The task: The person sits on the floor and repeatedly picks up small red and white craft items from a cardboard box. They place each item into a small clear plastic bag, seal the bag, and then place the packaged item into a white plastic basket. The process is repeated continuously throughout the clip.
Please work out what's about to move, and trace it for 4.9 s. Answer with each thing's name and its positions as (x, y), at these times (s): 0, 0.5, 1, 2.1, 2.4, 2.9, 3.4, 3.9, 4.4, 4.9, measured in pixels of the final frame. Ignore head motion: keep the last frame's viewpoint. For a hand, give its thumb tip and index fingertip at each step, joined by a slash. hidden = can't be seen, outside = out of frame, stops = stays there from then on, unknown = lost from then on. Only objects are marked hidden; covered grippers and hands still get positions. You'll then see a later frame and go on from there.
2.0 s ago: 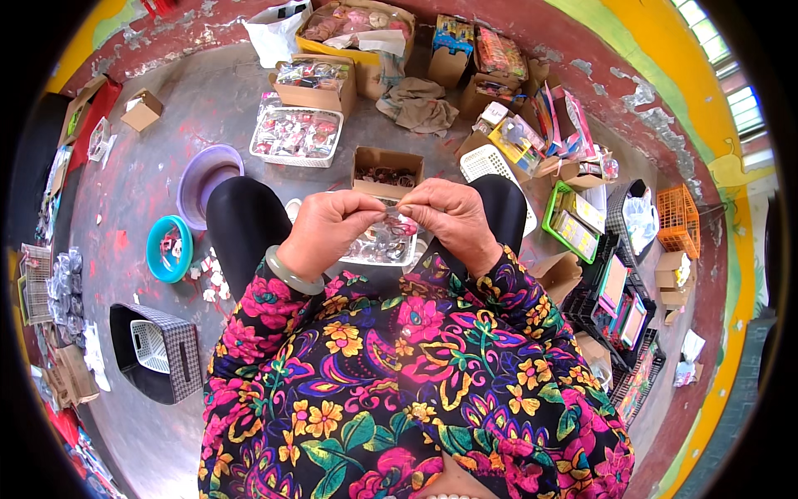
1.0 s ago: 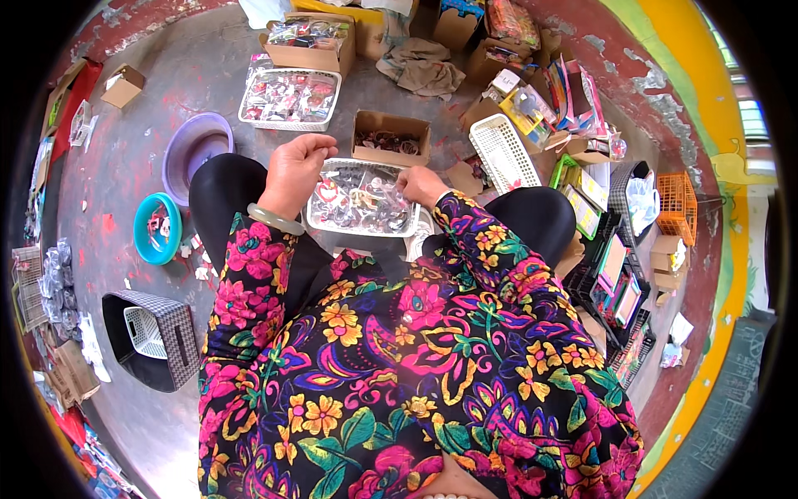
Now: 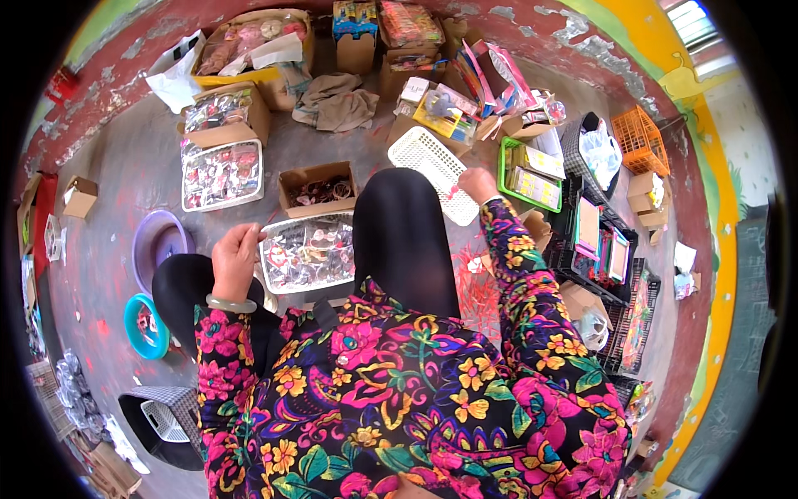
bundle of clear bags with red strips: (443, 185) (438, 198) (363, 144) (288, 245) (287, 244) (283, 246) (288, 245) (291, 243) (288, 241) (285, 237)
left hand: (254, 227)/(259, 228) (260, 233)/(263, 236) (275, 226)/(266, 206) (285, 240)/(294, 229) (284, 240)/(292, 228) (284, 239)/(290, 230) (290, 242)/(294, 231) (295, 245)/(296, 230) (286, 240)/(291, 230) (277, 238)/(281, 234)
right hand: (460, 177)/(462, 178) (449, 191)/(449, 189) (391, 141)/(386, 137) (299, 219)/(303, 220) (302, 221)/(303, 219) (297, 230)/(298, 224) (301, 224)/(300, 224) (309, 212)/(306, 213) (311, 203)/(307, 201) (315, 196)/(307, 193)

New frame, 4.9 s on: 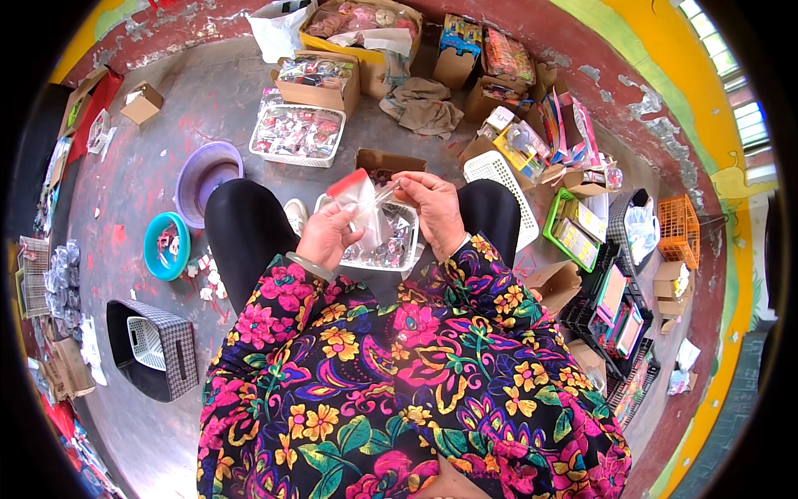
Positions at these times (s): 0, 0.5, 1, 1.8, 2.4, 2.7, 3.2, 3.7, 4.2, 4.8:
bundle of clear bags with red strips: (359, 208) (369, 220) (362, 216) (372, 212) (365, 210) (368, 213) (365, 207) (381, 218) (382, 215) (388, 227)
single clear bag with red strip: (385, 196) (398, 200) hidden hidden hidden hidden hidden hidden hidden (438, 251)
left hand: (352, 206)/(357, 204) (360, 216)/(368, 212) (358, 212)/(365, 202) (356, 204)/(366, 201) (350, 203)/(359, 200) (351, 203)/(362, 202) (347, 199)/(357, 198) (368, 214)/(374, 219) (367, 215)/(376, 214) (368, 230)/(376, 223)
right hand: (406, 180)/(398, 175) (406, 180)/(398, 173) (385, 197)/(382, 196) (384, 204)/(381, 187) (384, 215)/(382, 205) (387, 217)/(385, 210) (388, 211)/(390, 203) (394, 199)/(388, 200) (393, 210)/(390, 205) (402, 217)/(397, 215)

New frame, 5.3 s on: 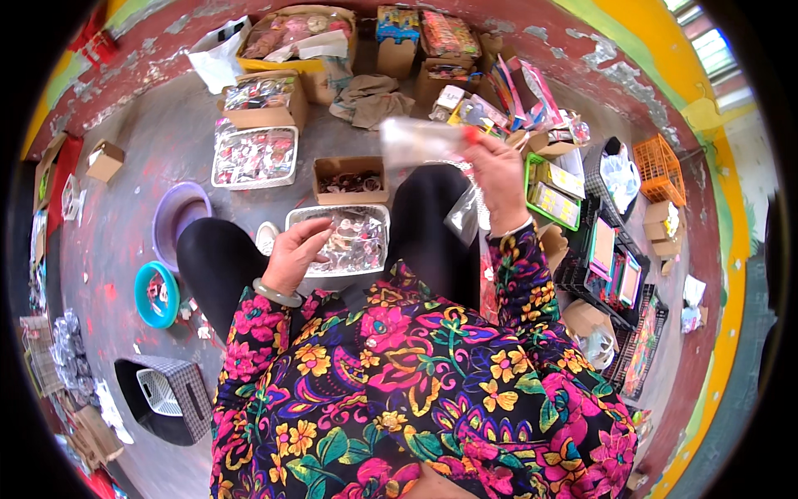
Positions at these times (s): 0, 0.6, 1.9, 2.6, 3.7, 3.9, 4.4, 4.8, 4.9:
bundle of clear bags with red strips: (426, 142) (471, 188) hidden hidden hidden hidden hidden hidden hidden
single clear bag with red strip: (464, 215) hidden (331, 239) (343, 251) (332, 230) (338, 227) (342, 239) stops
left hand: (326, 232)/(331, 221) (325, 236)/(332, 236) (322, 238)/(333, 236) (336, 250)/(343, 243) (321, 246)/(320, 223) (327, 246)/(316, 212) (333, 241)/(339, 232) (333, 238)/(344, 224) (334, 239)/(344, 225)
right hand: (465, 146)/(460, 142) (499, 184)/(498, 195) (341, 221)/(339, 222) (348, 242)/(348, 238) (337, 213)/(337, 213) (349, 220)/(350, 218) (356, 228)/(349, 225) stops

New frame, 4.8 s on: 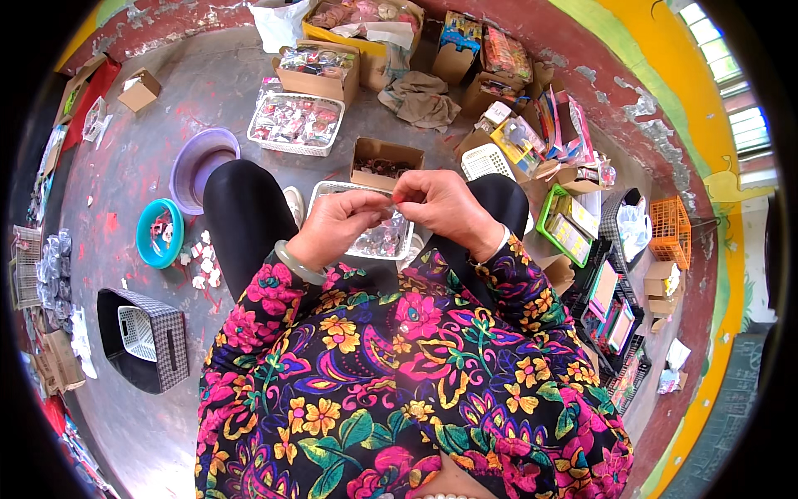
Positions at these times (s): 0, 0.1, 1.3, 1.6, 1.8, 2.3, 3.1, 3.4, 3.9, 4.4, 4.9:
single clear bag with red strip: (389, 216) (389, 216) (362, 201) (333, 198) (324, 198) (344, 214) (350, 220) (355, 211) (359, 200) stops
beige hair ties with small charm: hidden hidden hidden hidden hidden hidden hidden (400, 157) (418, 153) (413, 170) (413, 119)
dark hair tie: hidden hidden hidden hidden hidden hidden hidden (403, 165) (427, 158) (424, 184) hidden
left hand: (379, 212)/(391, 202) (379, 213)/(391, 203) (363, 209)/(365, 203) (343, 208)/(347, 202) (335, 201)/(338, 202) (331, 211)/(338, 208) (341, 219)/(349, 215) (348, 208)/(355, 205) (351, 194)/(357, 193) stops
right hand: (403, 205)/(402, 201) (401, 205)/(402, 201) (372, 204)/(368, 185) (349, 204)/(344, 193) (329, 203)/(329, 194) (405, 184)/(408, 186) (413, 181)/(415, 182) (413, 162)/(409, 164) (434, 148)/(429, 146) (437, 154)/(425, 165) (423, 121)/(416, 124)

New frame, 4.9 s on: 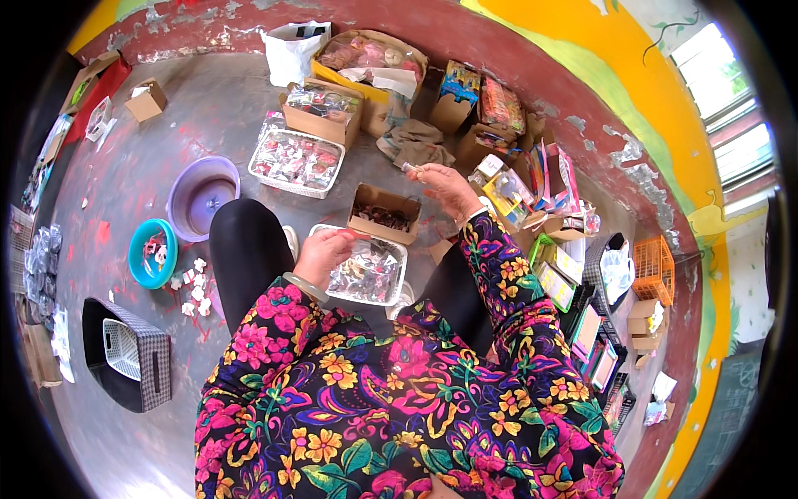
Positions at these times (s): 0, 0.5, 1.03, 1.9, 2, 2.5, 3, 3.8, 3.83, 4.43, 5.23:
single clear bag with red strip: (353, 245) (352, 245) (352, 246) (347, 250) (346, 252) (365, 249) stops
beige hair ties with small charm: (413, 171) (401, 211) (368, 249) (352, 257) (353, 252) (383, 235) (367, 244) (373, 233) (373, 233) (377, 225) (380, 237)
left hand: (347, 237)/(354, 236) (348, 237)/(355, 235) (352, 239)/(359, 235) (346, 237)/(359, 238) (347, 237)/(357, 238) (355, 241)/(361, 240) (358, 244)/(363, 239) (370, 252)/(376, 239) (371, 254)/(377, 240) (366, 242)/(371, 229) (361, 239)/(371, 233)
right hand: (422, 173)/(415, 176) (417, 203)/(404, 202) (364, 253)/(369, 245) (342, 261)/(340, 248) (345, 256)/(343, 244) (386, 235)/(381, 228) (375, 245)/(371, 238) (379, 245)/(374, 243) (380, 246)/(374, 244) (383, 240)/(378, 235) (379, 240)/(378, 237)

